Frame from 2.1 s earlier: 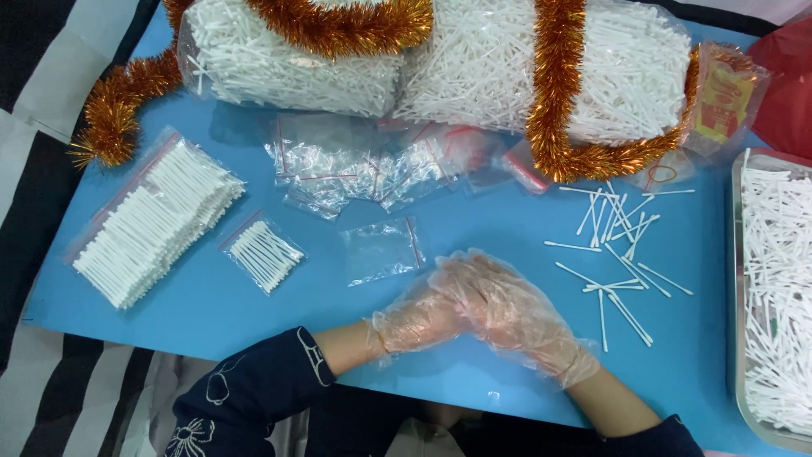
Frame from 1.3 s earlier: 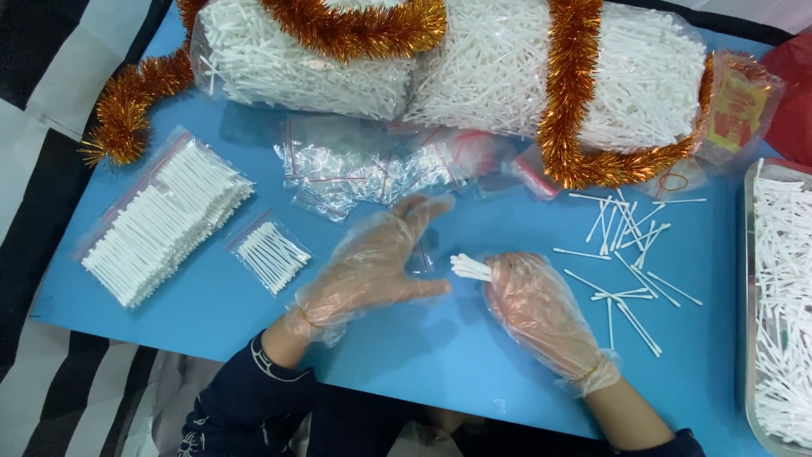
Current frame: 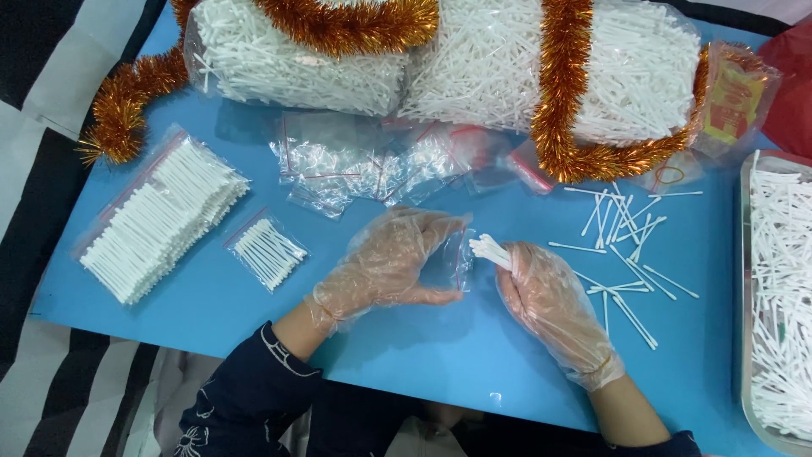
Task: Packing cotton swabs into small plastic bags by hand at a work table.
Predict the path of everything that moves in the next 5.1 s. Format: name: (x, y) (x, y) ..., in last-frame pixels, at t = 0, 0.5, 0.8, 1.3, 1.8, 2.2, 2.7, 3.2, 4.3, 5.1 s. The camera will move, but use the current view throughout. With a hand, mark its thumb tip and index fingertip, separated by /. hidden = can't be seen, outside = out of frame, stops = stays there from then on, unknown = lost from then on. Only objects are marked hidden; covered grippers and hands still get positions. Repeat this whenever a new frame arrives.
small clear zip bag: (444, 260) (450, 265) (471, 270) (470, 265) (488, 263) (470, 268) (473, 276) (476, 272) (474, 273) (492, 269)
thick bundle of cotton swabs: (495, 254) (478, 267) (483, 270) (482, 270) (482, 270) (467, 273) (470, 280) (472, 278) (467, 280) (483, 273)
left hand: (465, 300)/(462, 220) (469, 291)/(471, 241) (486, 299)/(483, 235) (484, 288)/(469, 215) (491, 287)/(495, 265) (491, 287)/(488, 275) (486, 279)/(472, 278) (480, 259)/(478, 261) (483, 265)/(485, 259) (492, 283)/(479, 284)
right hand: (496, 271)/(504, 266) (505, 283)/(503, 274) (495, 288)/(486, 245) (482, 280)/(474, 272) (506, 266)/(512, 242) (484, 271)/(487, 249) (496, 266)/(493, 257) (477, 277)/(486, 239) (473, 282)/(473, 253) (497, 266)/(498, 237)

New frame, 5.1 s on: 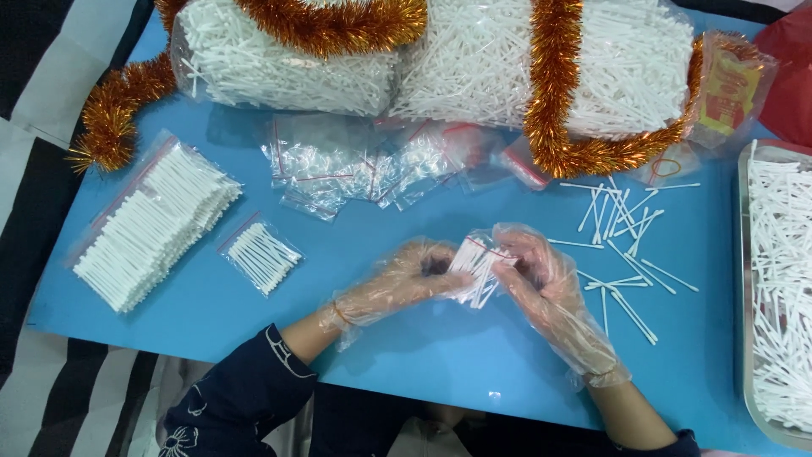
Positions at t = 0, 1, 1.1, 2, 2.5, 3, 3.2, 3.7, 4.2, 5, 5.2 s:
small clear zip bag: (478, 269) (476, 266) (481, 262) (474, 274) (472, 287) (469, 298) (468, 298) (461, 280) (471, 271) stops
thick bundle of cotton swabs: (477, 272) (476, 269) (481, 264) (474, 279) (472, 295) (469, 305) (468, 304) (460, 286) (471, 274) (470, 280) (471, 281)
left hand: (486, 281)/(474, 283) (488, 274)/(489, 262) (486, 265)/(485, 258) (468, 245)/(476, 247) (466, 251)/(474, 258) (469, 270)/(472, 274) (471, 270)/(472, 272) (457, 253)/(453, 252) (482, 275)/(470, 247) (489, 295)/(479, 281) (479, 293)/(475, 277)
right hand: (492, 264)/(492, 235) (467, 266)/(471, 256) (477, 257)/(474, 261) (468, 272)/(473, 261) (490, 255)/(477, 260) (468, 269)/(467, 269) (472, 269)/(469, 274) (495, 252)/(485, 265) (470, 272)/(476, 281) (455, 278)/(462, 270) (462, 277)/(465, 277)

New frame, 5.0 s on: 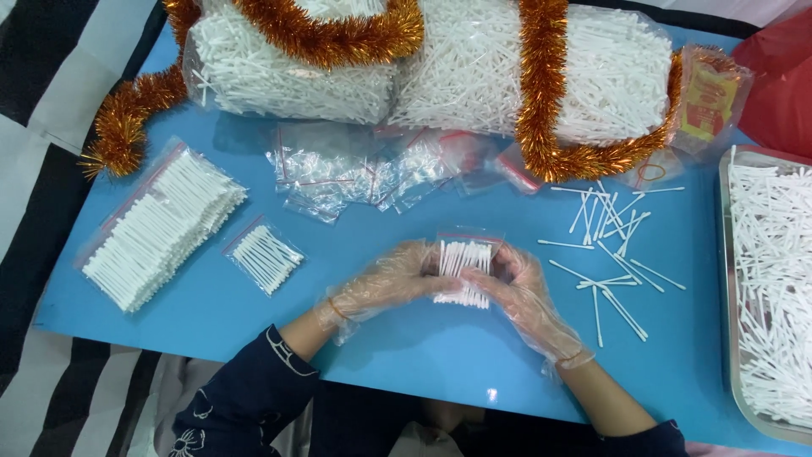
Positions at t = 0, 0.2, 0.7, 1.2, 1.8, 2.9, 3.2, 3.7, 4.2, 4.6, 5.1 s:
small clear zip bag: (464, 269) (466, 271) (441, 278) (313, 273) (214, 299) (226, 279) stops
thick bundle of cotton swabs: (464, 274) (466, 275) (441, 283) (314, 277) (216, 303) (230, 281) stops
small sealed bag of cotton swabs: (265, 256) (265, 256) (265, 256) (265, 256) (257, 259) (261, 241) (251, 242) (262, 242) stops
left hand: (482, 288)/(473, 277) (473, 287)/(470, 273) (433, 287)/(428, 303) (299, 292)/(289, 291) (174, 321)/(146, 307) (216, 310)/(198, 287) (221, 308)/(200, 287) (248, 323)/(223, 298) (343, 321)/(330, 292) (464, 294)/(461, 263) (607, 297)/(610, 210)
right hand: (450, 273)/(456, 266) (457, 274)/(460, 274) (423, 304)/(425, 299) (270, 313)/(283, 298) (242, 300)/(228, 275) (267, 273)/(242, 254) (251, 276)/(235, 258) (283, 300)/(246, 283) (355, 309)/(337, 288) (482, 289)/(480, 254) (605, 237)/(658, 209)

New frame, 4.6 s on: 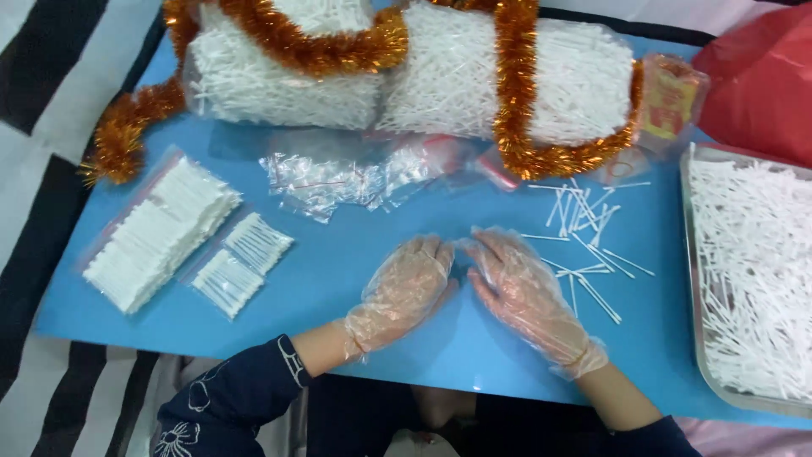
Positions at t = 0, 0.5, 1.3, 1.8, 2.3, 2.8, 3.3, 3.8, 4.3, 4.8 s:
small bunch of cotton swabs: hidden hidden (568, 210) (595, 200) (571, 199) (569, 205) (578, 228) (572, 230) (572, 233) (552, 205)
left hand: (452, 281)/(448, 252) (584, 280)/(583, 199) (568, 225)/(573, 190) (610, 213)/(623, 186) (587, 199)/(586, 218) (578, 206)/(581, 206) (586, 235)/(592, 233) (583, 243)/(588, 236) (576, 244)/(580, 235) (566, 198)/(574, 202)
right hand: (468, 276)/(466, 243) (580, 226)/(627, 199) (565, 231)/(566, 233) (589, 220)/(588, 227) (572, 229)/(578, 223) (574, 221)/(585, 197) (579, 228)/(592, 208) (585, 230)/(586, 222) (592, 233)/(591, 228) (574, 239)/(586, 232)

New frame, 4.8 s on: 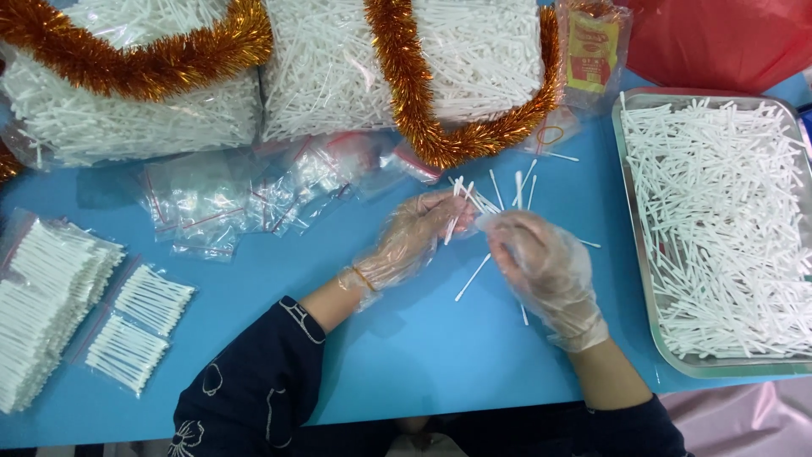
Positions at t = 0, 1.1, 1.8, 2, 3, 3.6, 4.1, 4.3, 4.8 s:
small bunch of cotton swabs: (455, 207) (455, 210) (437, 254) (435, 241) (450, 262) (441, 265) (442, 268) hidden hidden
left hand: (466, 197)/(480, 199) (442, 211)/(458, 199) (411, 230)/(439, 234) (437, 239)/(445, 258) (470, 259)/(465, 285) (458, 253)/(444, 287) (453, 262)/(440, 282) (452, 272)/(448, 281) (432, 282)/(443, 269)
right hand: (495, 234)/(503, 227) (445, 266)/(443, 257) (454, 254)/(443, 234) (447, 250)/(445, 234) (441, 262)/(440, 229) (446, 267)/(445, 227) (453, 267)/(443, 245) (452, 274)/(442, 255) (440, 287)/(426, 266)

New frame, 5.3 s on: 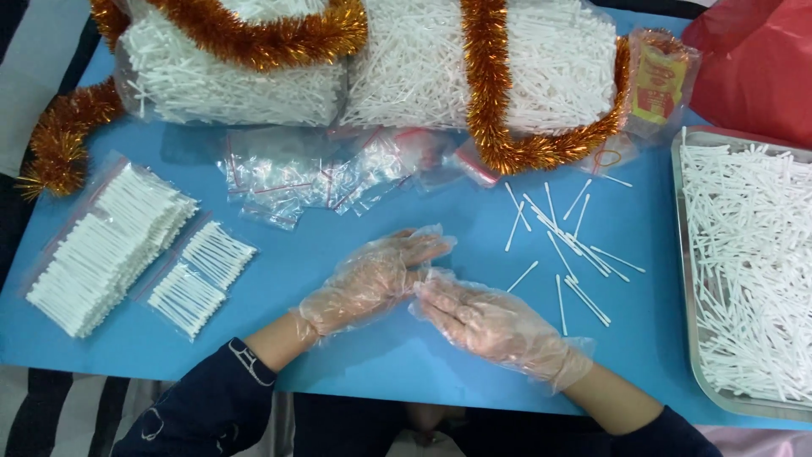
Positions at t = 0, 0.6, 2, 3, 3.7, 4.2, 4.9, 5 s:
small bunch of cotton swabs: hidden (382, 241) (398, 250) stops
few cotton swabs: hidden hidden (545, 215) (585, 216) (583, 219) (592, 213) (555, 223) (553, 223)
single cotton swab: hidden hidden hidden hidden hidden (541, 211) (539, 232) (541, 232)
left hand: (432, 293)/(460, 272) (366, 281)/(371, 246) (516, 242)/(509, 238) (489, 269)/(490, 272) (533, 251)/(513, 243) (532, 224)/(529, 236) (551, 244)/(549, 256) (556, 245)/(556, 259)
right hand: (448, 298)/(416, 299) (403, 265)/(366, 260) (552, 228)/(563, 229) (593, 216)/(574, 235) (579, 222)/(574, 243) (586, 216)/(577, 243) (537, 240)/(525, 236) (535, 240)/(522, 232)

